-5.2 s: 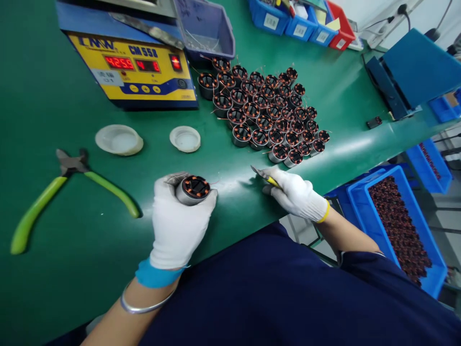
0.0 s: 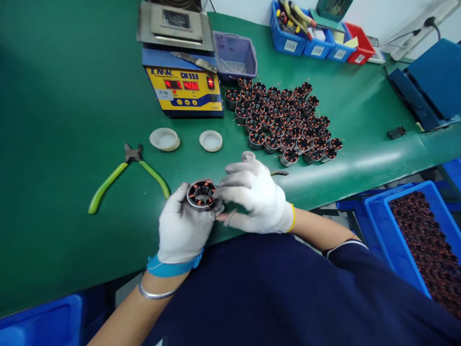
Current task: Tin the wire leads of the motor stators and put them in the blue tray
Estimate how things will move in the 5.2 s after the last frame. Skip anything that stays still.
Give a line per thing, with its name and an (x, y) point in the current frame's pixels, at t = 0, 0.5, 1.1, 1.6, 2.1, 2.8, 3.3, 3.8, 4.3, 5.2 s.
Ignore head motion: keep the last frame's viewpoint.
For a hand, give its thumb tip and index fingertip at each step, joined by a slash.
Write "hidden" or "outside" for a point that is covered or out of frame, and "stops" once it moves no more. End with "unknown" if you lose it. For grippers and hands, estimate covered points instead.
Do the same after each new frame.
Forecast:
yellow-handled wire cutters: (278, 174) (278, 174) (265, 179) (258, 183) (263, 181) (247, 200) (247, 200) (255, 184) (263, 181) (263, 181)
copper-wound motor stator: (202, 197) (202, 222) (215, 205) (190, 196) (199, 201) (202, 204) (204, 204) (208, 208) (224, 206) (237, 193)
left hand: (187, 185)/(197, 183) (181, 180)/(187, 194) (223, 202)/(218, 191) (213, 194)/(193, 184) (220, 197)/(209, 194) (222, 204)/(217, 196) (226, 205)/(219, 197) (229, 209)/(216, 194) (236, 220)/(214, 172) (214, 208)/(209, 211)
right hand: (216, 212)/(215, 193) (198, 205)/(204, 200) (216, 204)/(221, 204) (265, 198)/(267, 172) (273, 186)/(273, 178) (255, 214)/(234, 201) (253, 212)/(233, 200) (259, 193)/(253, 175) (222, 217)/(217, 188) (241, 201)/(238, 179)

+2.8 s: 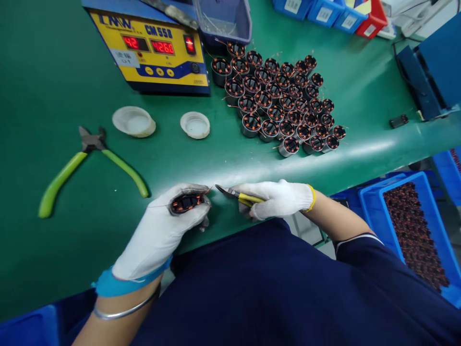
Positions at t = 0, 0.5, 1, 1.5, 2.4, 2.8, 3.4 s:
yellow-handled wire cutters: (241, 197) (242, 197) (251, 177) (259, 174) stops
copper-wound motor stator: (187, 204) (190, 204) (196, 208) (214, 207) (230, 193) (226, 125) (197, 106)
left hand: (212, 203)/(206, 193) (216, 205)/(209, 194) (221, 209)/(206, 190) (229, 223)/(200, 166) (201, 211)/(195, 216) (162, 153)/(160, 158) (173, 160)/(175, 165)
right hand: (251, 213)/(227, 197) (248, 212)/(226, 197) (255, 188)/(248, 167) (212, 219)/(205, 185) (234, 201)/(231, 177) (230, 141)/(224, 110) (208, 122)/(194, 91)

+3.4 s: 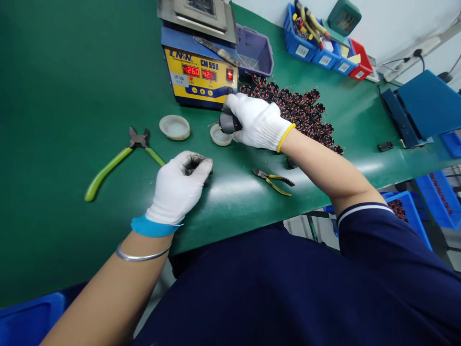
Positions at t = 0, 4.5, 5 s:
copper-wound motor stator: hidden (202, 185) (199, 223)
left hand: (210, 161)/(207, 166) (186, 173)/(205, 175) (187, 176)/(198, 183)
right hand: (237, 134)/(229, 108) (219, 201)/(217, 184) (200, 211)/(201, 207)

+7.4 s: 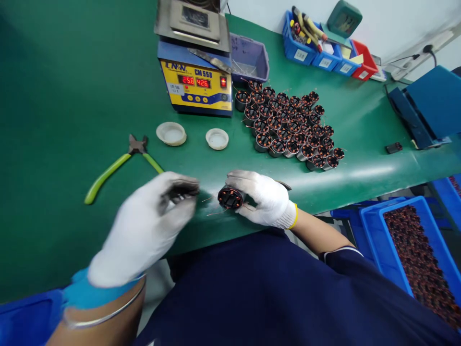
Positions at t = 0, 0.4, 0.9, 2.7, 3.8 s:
copper-wound motor stator: (230, 197) (231, 195) (237, 139) outside (195, 127)
left hand: (186, 197)/(190, 201) (217, 202)/(212, 206) (197, 207)/(197, 211) (176, 226)/(176, 220) (188, 213)/(178, 198)
right hand: (236, 205)/(224, 183) (234, 205)/(226, 178) (241, 151)/(231, 127) outside (187, 166)/(194, 133)

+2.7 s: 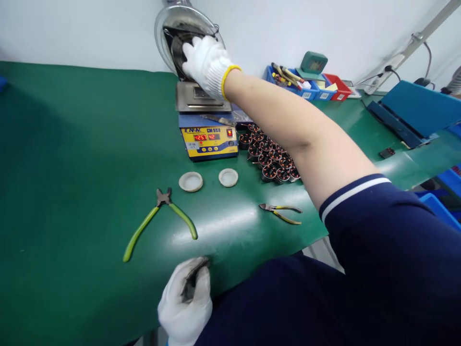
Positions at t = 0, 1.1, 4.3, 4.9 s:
copper-wound motor stator: (180, 53) (219, 181) hidden hidden
left hand: (204, 268)/(204, 263) (217, 255)/(204, 241) (224, 237)/(227, 240) (226, 231)/(247, 227)
right hand: (189, 61)/(194, 61) (217, 216)/(216, 184) (247, 248)/(240, 247) (264, 220)/(253, 207)

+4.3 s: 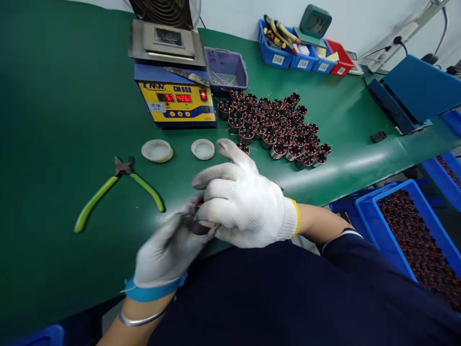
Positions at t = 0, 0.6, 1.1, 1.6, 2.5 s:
copper-wound motor stator: (202, 217) (197, 216) (213, 203) (217, 200) (203, 134)
left hand: (181, 207)/(191, 212) (180, 199)/(215, 199) (218, 217)/(209, 218) (201, 207)/(195, 219) (166, 228)/(171, 227)
right hand: (203, 217)/(198, 217) (228, 190)/(218, 176) (226, 203)/(197, 185) (225, 203)/(202, 185) (208, 133)/(201, 122)

